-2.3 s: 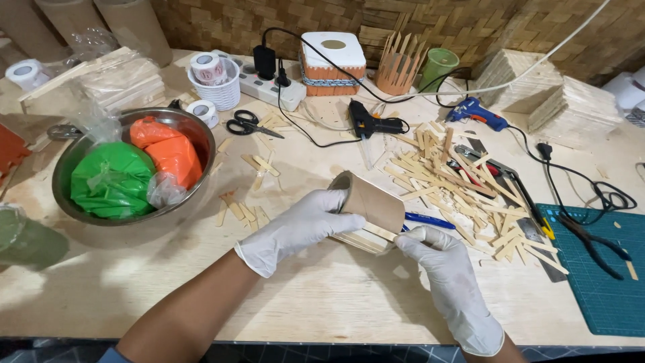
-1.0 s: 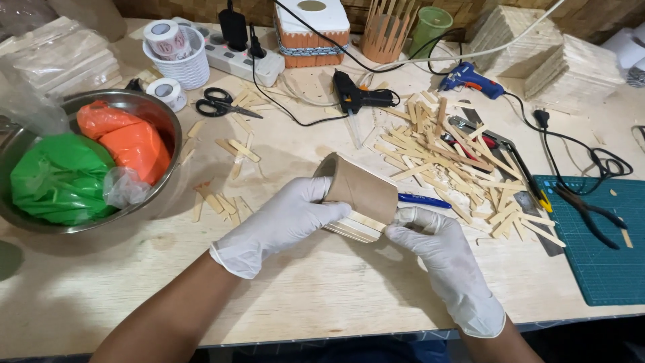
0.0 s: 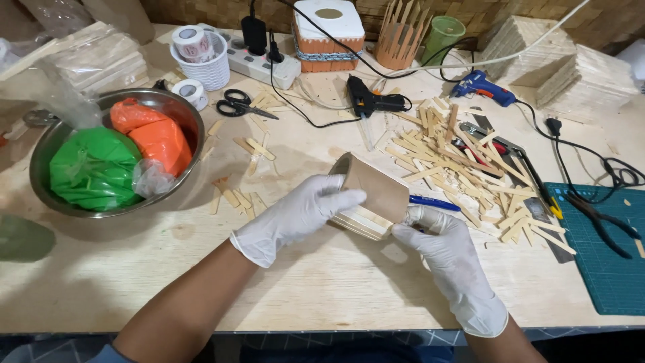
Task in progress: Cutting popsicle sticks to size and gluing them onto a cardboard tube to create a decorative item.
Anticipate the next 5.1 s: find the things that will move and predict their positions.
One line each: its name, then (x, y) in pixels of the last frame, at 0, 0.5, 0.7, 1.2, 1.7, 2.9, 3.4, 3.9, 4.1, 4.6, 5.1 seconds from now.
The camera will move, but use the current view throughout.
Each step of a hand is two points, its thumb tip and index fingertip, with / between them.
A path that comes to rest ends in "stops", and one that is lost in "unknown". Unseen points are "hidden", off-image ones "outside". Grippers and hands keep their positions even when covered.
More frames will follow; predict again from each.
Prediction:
cardboard tube with glued sticks: (369, 197) (364, 199) (367, 198) (369, 200) (372, 196) (372, 200) (362, 182) (318, 160) (320, 148) (340, 140) (338, 139)
left hand: (362, 199)/(365, 199) (360, 197)/(368, 205) (364, 211)/(379, 195) (365, 208)/(381, 196) (367, 212)/(379, 199) (371, 206)/(381, 198) (358, 215)/(373, 199) (307, 189)/(318, 169) (302, 177)/(307, 171) (328, 166)/(347, 139) (326, 176)/(334, 136)
right hand: (379, 231)/(391, 224) (400, 227)/(398, 213) (402, 227)/(403, 211) (396, 231)/(398, 212) (402, 230)/(403, 215) (400, 231)/(400, 229) (386, 246)/(403, 211) (424, 238)/(424, 237) (428, 240)/(427, 243) (426, 244)/(428, 246) (412, 244)/(414, 246)

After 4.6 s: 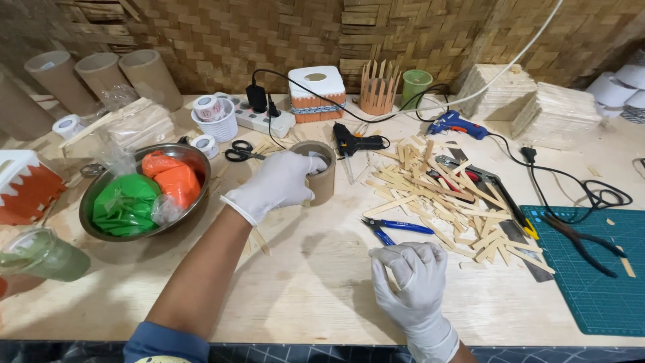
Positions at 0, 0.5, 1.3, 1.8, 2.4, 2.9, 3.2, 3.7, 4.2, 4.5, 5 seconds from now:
cardboard tube with glued sticks: (314, 172) (314, 172) (313, 187) (304, 173) (304, 176) (304, 176) (304, 176) (304, 176) (304, 176) (309, 173) (312, 170)
wooden popsicle stick: hidden hidden hidden hidden hidden hidden hidden hidden (401, 169) (393, 181) (395, 178)
left hand: (306, 194)/(322, 172) (307, 203)/(313, 169) (310, 210)/(311, 184) (309, 195)/(306, 177) (371, 232)/(376, 228) (347, 234)/(331, 246) (346, 234)/(339, 239) (342, 232)/(341, 233) (305, 173)/(309, 163) (332, 181)/(317, 176) (332, 185)/(321, 186)
right hand: (378, 253)/(377, 253) (369, 254)/(368, 254) (363, 257)/(364, 257) (385, 253)/(383, 257) (407, 235)/(406, 238) (411, 206)/(414, 196) (413, 199)/(415, 196) (411, 189)/(413, 185) (427, 185)/(426, 181) (414, 193)/(417, 189) (421, 193)/(421, 187)

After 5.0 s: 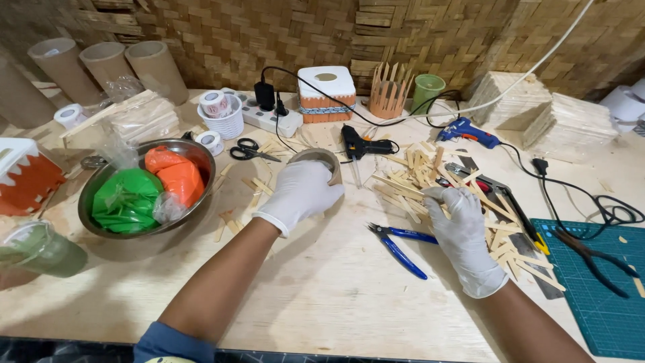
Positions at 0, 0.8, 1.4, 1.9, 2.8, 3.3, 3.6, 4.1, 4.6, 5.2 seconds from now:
cardboard tube with glued sticks: (316, 173) (339, 207) (339, 220) (349, 230) (320, 197) (342, 221) (344, 223) (339, 225) stops
wooden popsicle stick: (401, 186) (350, 215) (378, 260) (373, 272) (455, 150) (347, 236) (347, 235) (344, 237) (342, 232) (339, 232)
left hand: (338, 191)/(326, 191) (335, 224)/(340, 213) (331, 241)/(321, 252) (343, 249)/(351, 242) (313, 219)/(305, 219) (339, 245)/(344, 231) (340, 248)/(344, 235) (334, 245)/(342, 227) (335, 244)/(343, 224) (331, 234)/(344, 219)
right hand: (428, 202)/(428, 196) (382, 219)/(374, 212) (391, 217)/(386, 205) (386, 238)/(385, 239) (471, 169)/(467, 164) (376, 237)/(379, 235) (377, 238)/(382, 232) (375, 241)/(379, 232) (374, 233)/(376, 231) (371, 239)/(369, 231)

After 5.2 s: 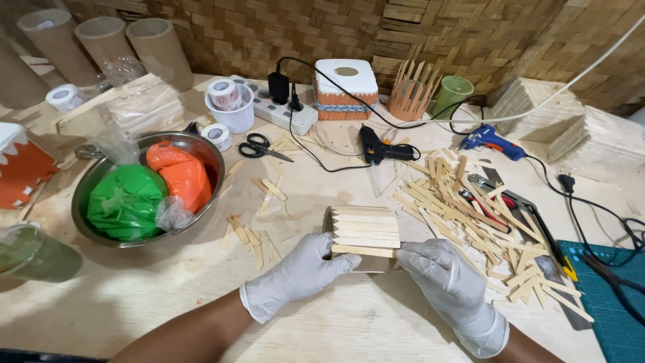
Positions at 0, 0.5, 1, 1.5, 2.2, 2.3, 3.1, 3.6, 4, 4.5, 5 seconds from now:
cardboard tube with glued sticks: (362, 238) (362, 237) (361, 236) (363, 237) (363, 236) (363, 236) (360, 236) (326, 205) (314, 191) (317, 191) (331, 203)
blue-handled cutters: (406, 246) (406, 246) (406, 246) (406, 246) (406, 246) (406, 246) (406, 246) (406, 246) (406, 246) (413, 262) (405, 251)
wooden popsicle stick: (366, 250) (367, 251) (364, 247) (366, 248) (366, 247) (366, 247) (362, 249) (340, 211) (329, 197) (331, 201) (347, 219)
left hand: (361, 255)/(372, 236) (358, 255)/(369, 239) (354, 244)/(365, 229) (360, 257)/(366, 241) (359, 250)/(366, 233) (359, 251)/(367, 233) (356, 247)/(363, 234) (323, 211)/(310, 232) (312, 204)/(314, 188) (312, 208)/(313, 188) (328, 226)/(334, 206)
right hand: (400, 260)/(401, 253) (403, 257)/(401, 249) (401, 259)/(400, 252) (403, 258)/(405, 250) (401, 257)/(401, 250) (401, 258)/(401, 250) (396, 263)/(397, 254) (405, 238)/(415, 223) (413, 287)/(439, 245) (411, 277)/(432, 255) (420, 263)/(395, 252)

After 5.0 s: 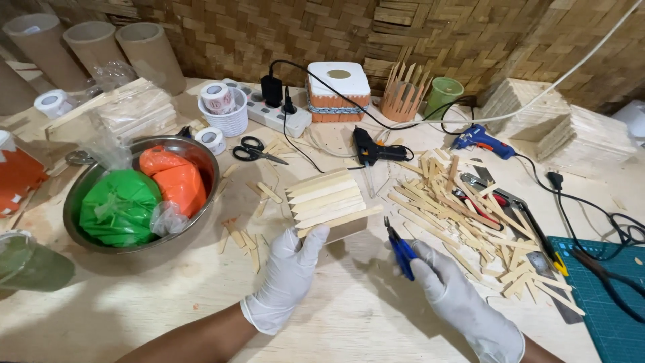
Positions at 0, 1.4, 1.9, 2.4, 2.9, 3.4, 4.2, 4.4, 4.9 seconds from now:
cardboard tube with glued sticks: (326, 205) (338, 219) (339, 221) (331, 216) (314, 204) (324, 204) stops
blue-handled cutters: (400, 249) (398, 255) (404, 260) (427, 261) (503, 265) (515, 291) (432, 251) (422, 241) (425, 257)
wooden popsicle stick: (342, 220) (350, 236) (354, 239) (362, 220) (386, 189) (396, 221) (380, 242) (376, 239) (377, 246)
left hand: (323, 228)/(328, 207) (335, 242)/(342, 231) (339, 246)/(346, 230) (335, 235)/(333, 210) (341, 230)/(326, 224) (343, 196)/(346, 182) (362, 254)/(370, 244) (366, 248)/(369, 239) (368, 254)/(368, 261)
right hand: (415, 262)/(389, 251) (405, 271)/(394, 272) (401, 272)/(391, 274) (412, 259)/(398, 261) (439, 236)/(426, 228) (428, 250)/(422, 234) (416, 260)/(408, 241) (408, 267)/(421, 242) (412, 270)/(416, 267)

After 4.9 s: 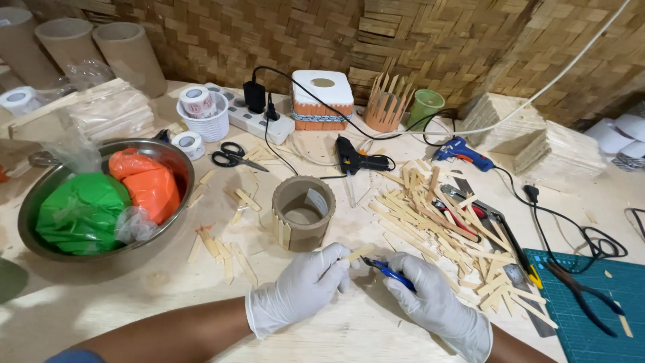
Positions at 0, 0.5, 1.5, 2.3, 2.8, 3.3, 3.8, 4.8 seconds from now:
left hand: (345, 263)/(345, 271) (343, 260)/(353, 257) stops
right hand: (389, 281)/(393, 277) (383, 279)/(382, 275) (382, 275)/(377, 254) (382, 274)/(374, 252) (382, 272)/(372, 251) (382, 271)/(373, 260) (384, 273)/(371, 255) (375, 281)/(383, 251)

